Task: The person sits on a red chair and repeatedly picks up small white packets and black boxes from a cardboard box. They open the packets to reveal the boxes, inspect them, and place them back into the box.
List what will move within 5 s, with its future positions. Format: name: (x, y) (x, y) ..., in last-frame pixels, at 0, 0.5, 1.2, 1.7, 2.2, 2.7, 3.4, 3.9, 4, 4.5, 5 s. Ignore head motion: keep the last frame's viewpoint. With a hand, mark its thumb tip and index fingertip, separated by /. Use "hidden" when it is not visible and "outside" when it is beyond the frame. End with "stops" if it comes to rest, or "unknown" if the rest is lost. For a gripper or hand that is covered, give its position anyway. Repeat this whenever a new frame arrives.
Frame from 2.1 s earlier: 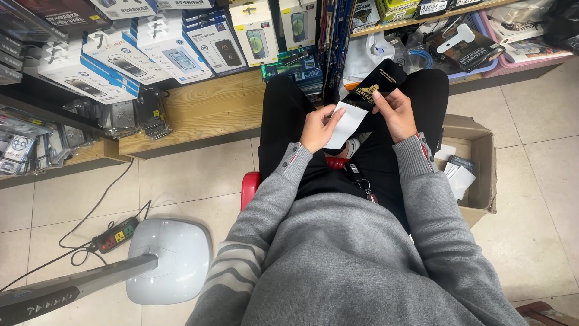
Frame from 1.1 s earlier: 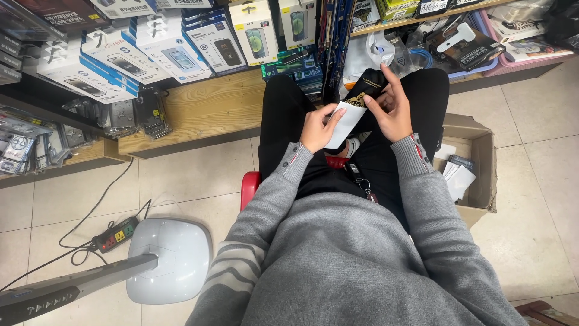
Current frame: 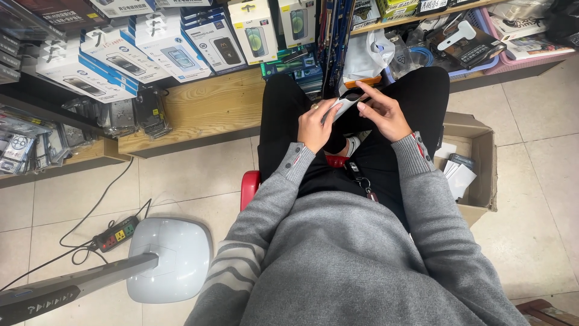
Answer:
white paper sleeve: (341, 109) (340, 108) (354, 104) (365, 96) (359, 118) (403, 140) (406, 137) (404, 143) (407, 141) (400, 123) (378, 106)
stack of white paper sleeves: (459, 177) (459, 177) (459, 177) (459, 177) (459, 177) (459, 177) (455, 183) (452, 182) (451, 184) (517, 115) (410, 85)
left hand: (338, 106)/(340, 100) (336, 105)/(338, 99) (348, 108)/(356, 100) (351, 110)/(349, 102) (355, 123)/(358, 129) (402, 140)/(403, 140) (408, 132)/(402, 142) (404, 142)/(404, 142) (406, 140)/(407, 141) (398, 121)/(398, 130) (373, 108)/(373, 111)
right hand: (360, 107)/(360, 82) (351, 113)/(350, 89) (347, 114)/(346, 91) (366, 93)/(368, 88) (453, 82)/(448, 73) (451, 179)/(458, 189) (436, 187)/(458, 200) (437, 184)/(448, 193) (437, 184)/(453, 193) (484, 118)/(506, 118) (405, 103)/(400, 100)

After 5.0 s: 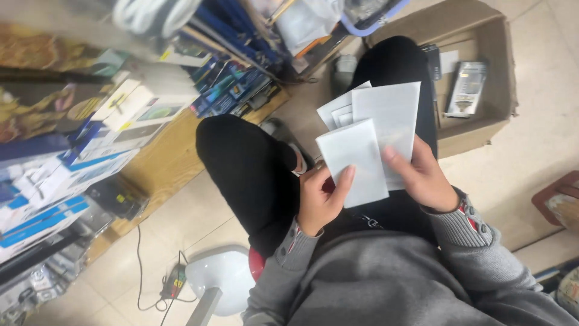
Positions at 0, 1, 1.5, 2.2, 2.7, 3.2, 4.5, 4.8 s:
white paper sleeve: (353, 163) (336, 146) (347, 143) (363, 158) (343, 185) (321, 164) hidden hidden
stack of white paper sleeves: (385, 118) (410, 89) (391, 89) (375, 113) (360, 142) (348, 144) (438, 161) (453, 145)
left hand: (348, 173)/(349, 169) (349, 162)/(343, 150) (376, 173)/(327, 135) (376, 179)/(364, 163) (324, 197)/(345, 151) (338, 169)/(286, 131) (471, 188)/(457, 129) (481, 154)/(491, 146)
right hand: (386, 147)/(377, 138) (394, 129)/(403, 96) (390, 127)/(378, 104) (384, 144)/(361, 156) (376, 165)/(353, 177) (365, 158)/(341, 143) (501, 87)/(456, 81) (462, 109)/(464, 117)

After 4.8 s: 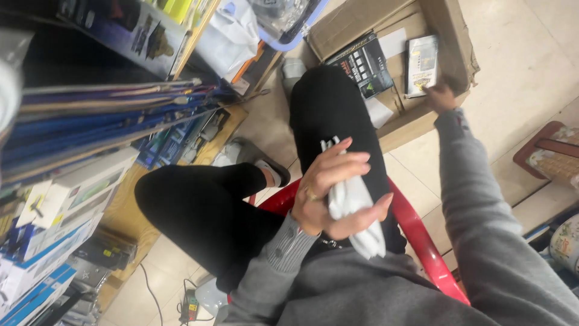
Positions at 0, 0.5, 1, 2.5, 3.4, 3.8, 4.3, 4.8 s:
stack of white paper sleeves: (353, 199) (344, 178) (339, 184) (145, 241) hidden hidden hidden hidden
silver anti-static screen protector packets: (422, 65) (423, 58) (418, 65) (166, 183) (153, 208) (173, 200) (183, 200) (170, 200)
left hand: (395, 190)/(382, 204) (383, 180)/(351, 162) (388, 194)/(350, 192) (154, 238)/(101, 238) (221, 186)/(178, 156) (205, 171)/(164, 143) (196, 171)/(179, 129) (200, 182)/(184, 133)
right hand: (422, 86)/(426, 94) (403, 90)/(439, 77) (413, 85)/(424, 82) (256, 147)/(242, 122) (274, 146)/(260, 112) (262, 155)/(261, 107) (258, 157)/(253, 113) (270, 151)/(261, 105)

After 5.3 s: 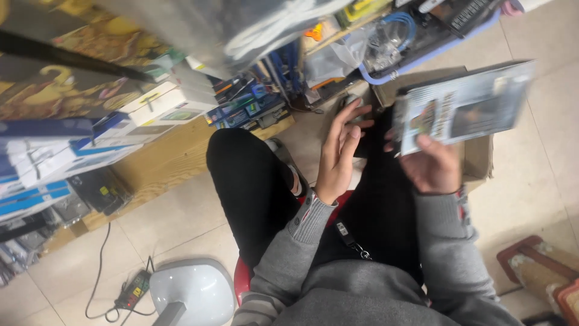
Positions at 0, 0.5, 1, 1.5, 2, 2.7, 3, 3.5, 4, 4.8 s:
silver anti-static screen protector packets: (463, 107) (473, 142) (424, 156) hidden hidden hidden hidden hidden hidden hidden
black Super Glass box: hidden hidden hidden hidden hidden (328, 23) (326, 36) (345, 75) (361, 121) (359, 119)
left hand: (355, 129)/(355, 99) (429, 178)/(435, 134) (430, 176)/(433, 130) (433, 168)/(438, 122) (429, 179)/(437, 134) (351, 138)/(348, 124) (349, 137)/(346, 134) (338, 131)/(333, 115) (317, 119)/(306, 98) (314, 127)/(307, 114)
right hand: (418, 140)/(415, 108) (448, 146)/(449, 141) (408, 169)/(409, 167) (425, 159)/(426, 157) (463, 109)/(458, 113) (319, 70)/(318, 39) (328, 63)/(319, 51) (370, 106)/(367, 84) (411, 119)/(412, 99) (405, 117)/(418, 104)

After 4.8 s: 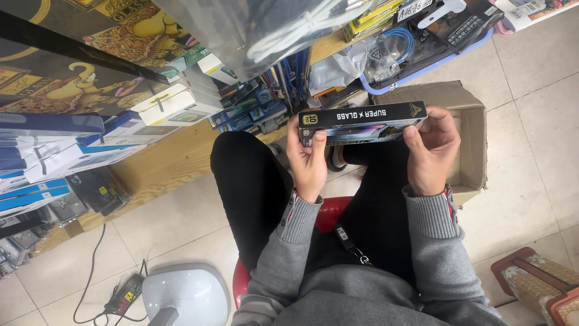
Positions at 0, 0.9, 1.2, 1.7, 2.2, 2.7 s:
black Super Glass box: (362, 123) (365, 130) (365, 145) (371, 180) (373, 183) (325, 190)
left hand: (320, 130)/(313, 117) (322, 127)/(314, 113) (372, 184)/(316, 99) (397, 222)/(375, 170) (394, 204)/(376, 181) (342, 244)/(275, 205)
right hand: (405, 123)/(417, 112) (418, 140)/(419, 141) (398, 120)/(395, 108) (383, 128)/(347, 121) (399, 125)/(371, 110) (372, 137)/(355, 117)

